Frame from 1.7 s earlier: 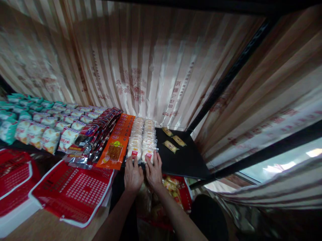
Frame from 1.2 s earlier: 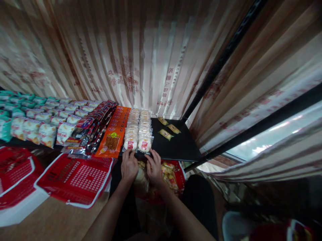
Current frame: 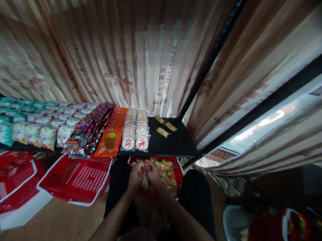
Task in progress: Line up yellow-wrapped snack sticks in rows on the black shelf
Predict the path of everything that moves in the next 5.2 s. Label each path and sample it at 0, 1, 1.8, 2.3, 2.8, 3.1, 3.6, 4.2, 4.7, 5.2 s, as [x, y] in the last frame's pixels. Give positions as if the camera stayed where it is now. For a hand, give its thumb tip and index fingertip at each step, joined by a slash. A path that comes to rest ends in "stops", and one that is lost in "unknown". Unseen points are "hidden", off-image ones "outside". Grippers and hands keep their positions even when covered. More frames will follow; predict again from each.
round white rice cracker pack with red label: [144, 176] [144, 163] [143, 150] [142, 146] [142, 144] stops
left hand: [141, 170]/[142, 163] [142, 166]/[137, 161] [137, 155]/[135, 147] [138, 150]/[131, 141] [139, 149]/[131, 141] [139, 148]/[131, 140] [137, 148]/[131, 140] [141, 166]/[145, 163] [141, 180]/[142, 175] [145, 186]/[142, 174]
right hand: [147, 166]/[144, 162] [150, 164]/[149, 160] [147, 148]/[147, 149] [147, 144]/[146, 143] [145, 148]/[149, 139] [145, 146]/[148, 138] [143, 147]/[147, 138] [148, 171]/[146, 169] [147, 176]/[142, 174] unknown

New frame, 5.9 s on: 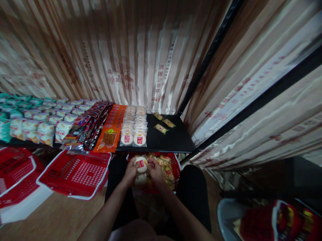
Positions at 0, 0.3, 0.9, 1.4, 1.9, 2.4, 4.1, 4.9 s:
round white rice cracker pack with red label: [141, 164] [140, 163] [143, 157] [141, 143] [141, 142] stops
left hand: [141, 163]/[140, 157] [140, 161]/[137, 155] [141, 158]/[140, 155] [133, 145]/[131, 139] [136, 144]/[132, 138] [134, 144]/[132, 138] [143, 177]/[144, 170] [139, 162]/[136, 157]
right hand: [148, 164]/[147, 159] [146, 163]/[147, 162] [147, 157]/[148, 154] [145, 142]/[145, 139] [142, 144]/[148, 136] [142, 142]/[148, 134] [144, 171]/[142, 166] [148, 162]/[151, 158]

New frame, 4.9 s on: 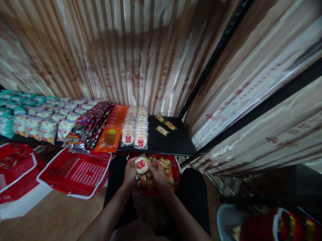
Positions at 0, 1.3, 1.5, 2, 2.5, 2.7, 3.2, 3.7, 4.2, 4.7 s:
round white rice cracker pack with red label: [141, 164] [127, 142] [128, 140] [128, 140] [129, 138] [129, 137] hidden hidden hidden [127, 138]
left hand: [139, 163]/[136, 158] [131, 144]/[120, 137] [132, 142]/[121, 136] [132, 141]/[121, 136] [132, 139]/[122, 133] [132, 138]/[123, 132] [133, 137]/[123, 131] [134, 138]/[124, 131] [134, 138]/[125, 131] [134, 152]/[137, 151]
right hand: [148, 163]/[151, 160] [141, 142]/[141, 135] [140, 144]/[142, 135] [140, 144]/[142, 135] [140, 144]/[142, 135] [140, 144]/[142, 135] [140, 144]/[142, 135] [140, 141]/[141, 133] [139, 141]/[143, 131] [143, 155]/[141, 151]

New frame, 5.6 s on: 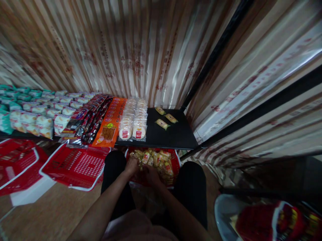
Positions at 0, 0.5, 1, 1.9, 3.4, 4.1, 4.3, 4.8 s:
left hand: [137, 164]/[139, 165] [136, 170]/[137, 168] [144, 175]/[146, 168] [131, 130]/[122, 122] [137, 125]/[130, 118] stops
right hand: [145, 167]/[141, 169] [146, 176]/[147, 171] [156, 164]/[154, 165] [146, 124]/[151, 120] [148, 113]/[147, 111] unknown

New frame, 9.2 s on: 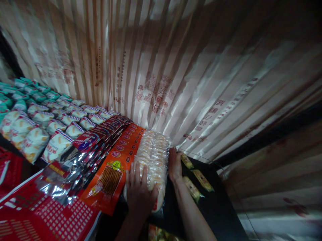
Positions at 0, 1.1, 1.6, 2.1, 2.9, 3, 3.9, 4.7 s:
left hand: [155, 184]/[146, 167] [153, 185]/[145, 167] [153, 184]/[146, 168] [154, 186]/[148, 168] [138, 207]/[136, 190] [136, 207]/[135, 191] [133, 203]/[132, 193] outside/[151, 238]
right hand: [178, 152]/[170, 147] [176, 153]/[166, 146] [174, 145]/[165, 140] [178, 162]/[175, 154] [156, 208]/[165, 193] [156, 207]/[164, 192] [155, 206]/[165, 190] [197, 204]/[194, 192]

